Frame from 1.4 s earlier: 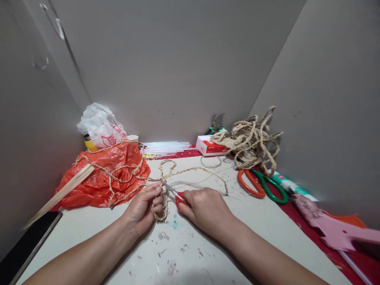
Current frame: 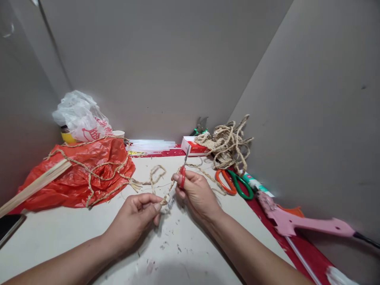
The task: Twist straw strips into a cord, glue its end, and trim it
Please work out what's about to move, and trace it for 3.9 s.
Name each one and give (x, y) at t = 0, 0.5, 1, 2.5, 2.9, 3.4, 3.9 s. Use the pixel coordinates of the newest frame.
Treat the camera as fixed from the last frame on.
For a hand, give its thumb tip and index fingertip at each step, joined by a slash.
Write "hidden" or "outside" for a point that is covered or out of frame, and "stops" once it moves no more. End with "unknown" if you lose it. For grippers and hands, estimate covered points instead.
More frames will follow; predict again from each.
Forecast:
small red-handled scissors: (183, 170) (172, 194) (167, 200) (172, 179) (177, 177) (183, 173) (178, 175)
thin twisted straw cord: (168, 195) (151, 188) (152, 189) (157, 188) (159, 192) (168, 193) (168, 195)
left hand: (165, 204)/(165, 207) (149, 191)/(149, 196) (148, 191)/(150, 192) (157, 195)/(163, 201) (161, 202)/(164, 209) (162, 207)/(164, 215) (160, 201)/(165, 206)
right hand: (172, 177)/(175, 183) (169, 199)/(182, 205) (171, 206)/(180, 205) (164, 183)/(167, 193) (166, 184)/(172, 191) (170, 179)/(177, 187) (167, 181)/(175, 187)

